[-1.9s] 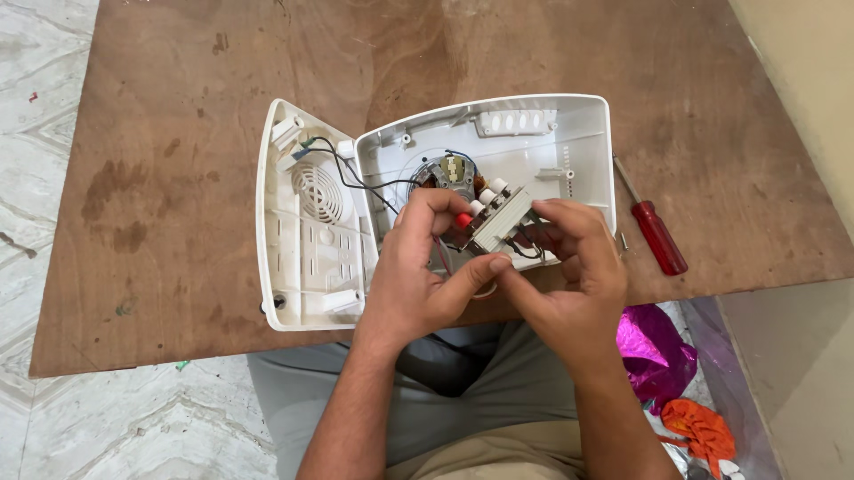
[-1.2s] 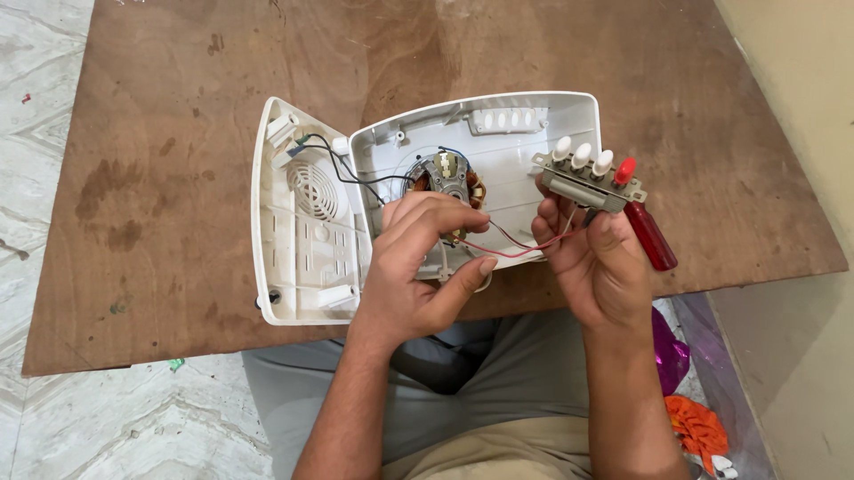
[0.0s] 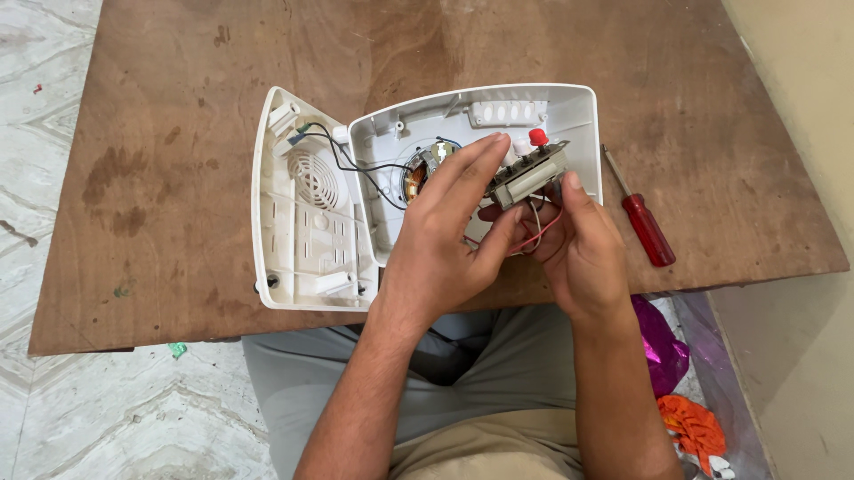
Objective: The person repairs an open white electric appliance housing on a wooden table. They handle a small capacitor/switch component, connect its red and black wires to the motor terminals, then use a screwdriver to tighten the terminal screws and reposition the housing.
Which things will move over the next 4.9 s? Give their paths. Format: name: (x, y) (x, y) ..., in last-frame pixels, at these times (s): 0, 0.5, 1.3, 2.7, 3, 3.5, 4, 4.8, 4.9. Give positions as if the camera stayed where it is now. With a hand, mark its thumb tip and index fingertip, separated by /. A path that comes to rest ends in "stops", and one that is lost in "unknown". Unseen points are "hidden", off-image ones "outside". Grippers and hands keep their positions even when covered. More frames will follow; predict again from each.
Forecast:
grey push-button switch with red and white buttons: (528, 171) (571, 77) (546, 212) (474, 200) (474, 202) (476, 202) (475, 201) (483, 207) (485, 202)
white appliance housing with motor: (476, 176) (476, 176) (508, 245) (448, 242) (451, 244) (455, 245) (452, 243) stops
left hand: (516, 213)/(507, 137) (556, 133)/(557, 42) (501, 248)/(499, 237) (444, 256)/(441, 248) (448, 257)/(445, 249) (453, 259)/(450, 251) (451, 259)/(449, 251) (447, 259)/(443, 249) (445, 259)/(441, 250)
right hand: (574, 171)/(516, 169) (616, 137)/(579, 114) (547, 226)/(566, 202) (471, 211)/(487, 194) (473, 216)/(488, 194) (478, 217)/(487, 194) (474, 216)/(485, 196) (479, 216)/(492, 198) (480, 215)/(493, 202)

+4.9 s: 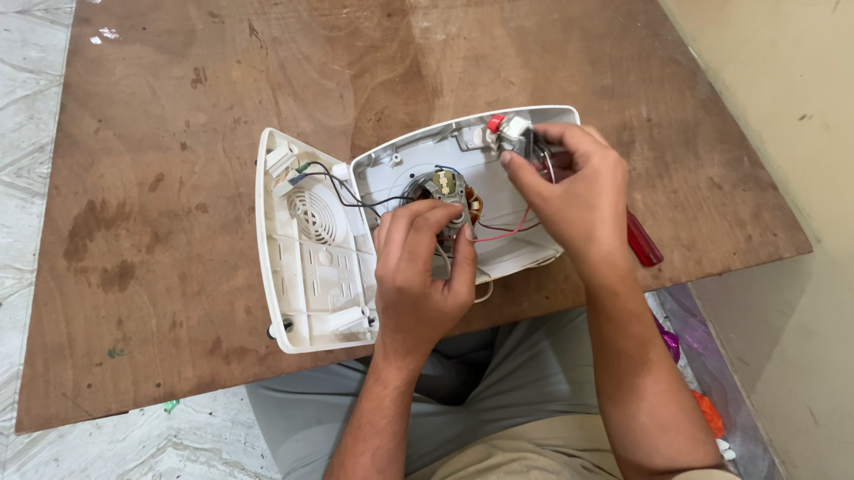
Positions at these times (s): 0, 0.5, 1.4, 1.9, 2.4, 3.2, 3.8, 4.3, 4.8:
grey push-button switch with red and white buttons: (514, 136) (511, 150) (499, 148) (498, 146) (496, 148) (503, 160) (492, 158) stops
left hand: (465, 229)/(457, 209) (432, 244)/(428, 203) (437, 258)/(430, 204) (433, 260)/(429, 206) (439, 260)/(443, 208) stops
right hand: (509, 158)/(527, 134) (542, 153)/(522, 159) (537, 158)/(515, 157) (535, 157)/(514, 158) (539, 155)/(512, 164) (517, 198)/(525, 148) (506, 193)/(504, 146) (507, 183)/(523, 149) (498, 170)/(526, 148)

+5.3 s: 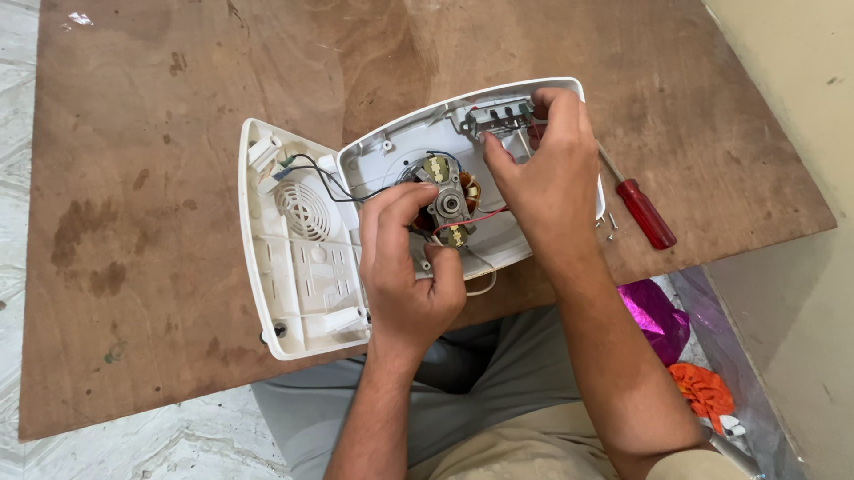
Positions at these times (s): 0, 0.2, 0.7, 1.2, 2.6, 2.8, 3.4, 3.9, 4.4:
white appliance housing with motor: (471, 176) (470, 178) (472, 182) (478, 179) (500, 191) stops
left hand: (427, 244)/(426, 189) (426, 247)/(426, 192) (445, 250)/(445, 197) (495, 237)/(496, 201) outside outside (702, 268)/(711, 247) (696, 243)/(696, 233) (764, 267)/(773, 257)
right hand: (487, 136)/(532, 99) (490, 138)/(538, 99) (513, 144)/(567, 94) (627, 144)/(643, 129) (687, 243)/(695, 233) (694, 246)/(701, 235) (746, 246)/(753, 236) (767, 236)/(773, 226) (825, 231)/(829, 218)

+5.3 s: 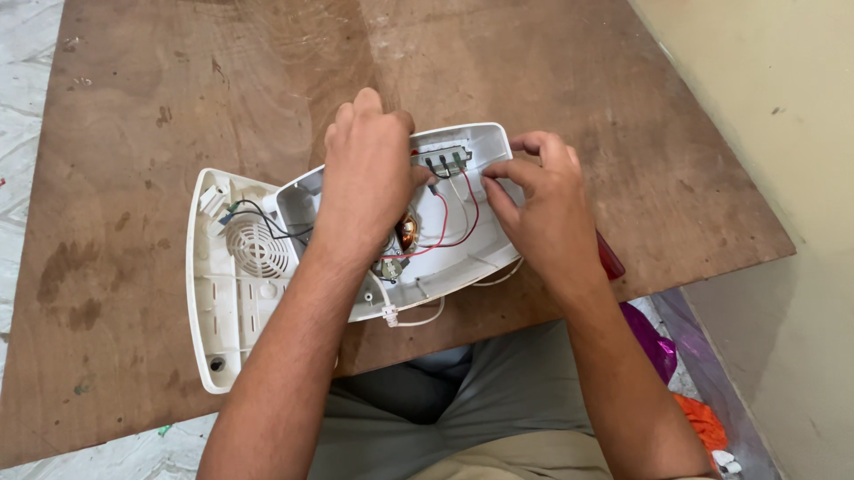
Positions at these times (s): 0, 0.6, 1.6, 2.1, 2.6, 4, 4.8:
left hand: (419, 177)/(405, 148) (414, 171)/(396, 147) (393, 182)/(369, 159) (394, 182)/(370, 158) (394, 181)/(371, 158) (391, 181)/(369, 164) unknown
right hand: (489, 184)/(490, 169) (471, 170)/(470, 156) (443, 171)/(446, 157) (440, 171)/(441, 159) (438, 172)/(442, 160) (436, 175)/(441, 168) (442, 170)/(451, 168)

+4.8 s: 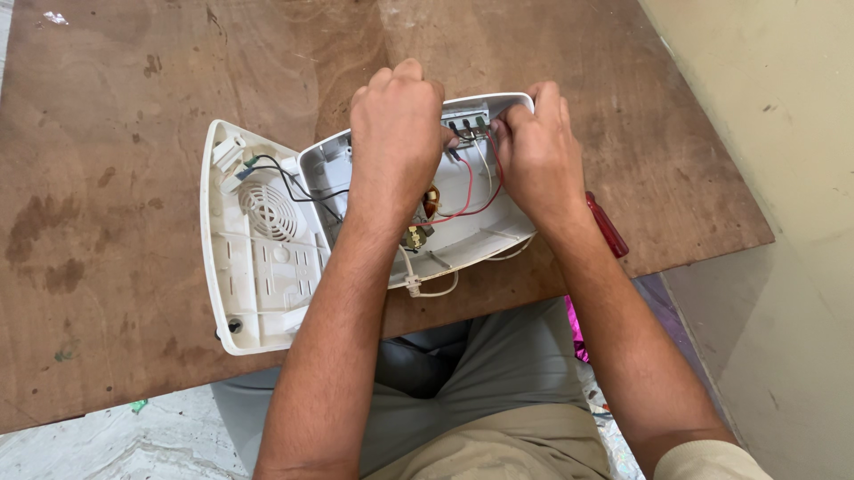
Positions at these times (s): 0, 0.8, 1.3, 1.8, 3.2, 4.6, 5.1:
grey push-button switch with red and white buttons: (463, 128) (460, 126) (462, 127) (463, 128) (466, 132) (488, 129) (488, 129)
white appliance housing with motor: (426, 191) (424, 188) (425, 189) (424, 191) (429, 194) (464, 182) (464, 182)
red-handled screwdriver: (599, 216) (599, 216) (599, 216) (599, 216) (599, 216) (599, 208) (625, 201)
right hand: (496, 125)/(506, 123) (492, 135)/(502, 119) (494, 137)/(503, 120) (496, 136)/(505, 119) (501, 135)/(509, 125) (607, 233)/(625, 214) (635, 221)/(646, 214)

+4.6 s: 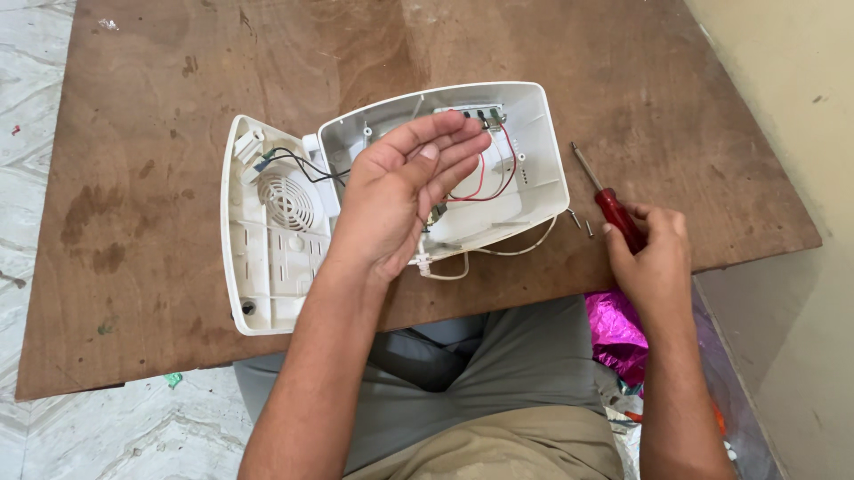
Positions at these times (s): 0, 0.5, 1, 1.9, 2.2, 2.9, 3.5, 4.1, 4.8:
red-handled screwdriver: (608, 201) (635, 194) (575, 257) (518, 275) (519, 271) (528, 259) (530, 252) (516, 225) (493, 206)
small dark screw: hidden hidden hidden (451, 192) (462, 192) (475, 174) (477, 162) (468, 149) (443, 132)
left hand: (441, 148)/(460, 117) (455, 168)/(437, 103) (430, 178)/(409, 166) (436, 187)/(428, 182) (450, 187)/(448, 172) (482, 190)/(470, 171) (489, 175)/(473, 165) (465, 116)/(470, 77) (442, 113)/(451, 72)
right hand: (615, 227)/(636, 207) (644, 215)/(657, 207) (585, 287)/(604, 259) (541, 308)/(535, 281) (541, 308)/(533, 284) (541, 293)/(544, 268) (545, 284)/(548, 261) (534, 263)/(536, 237) (502, 242)/(507, 217)

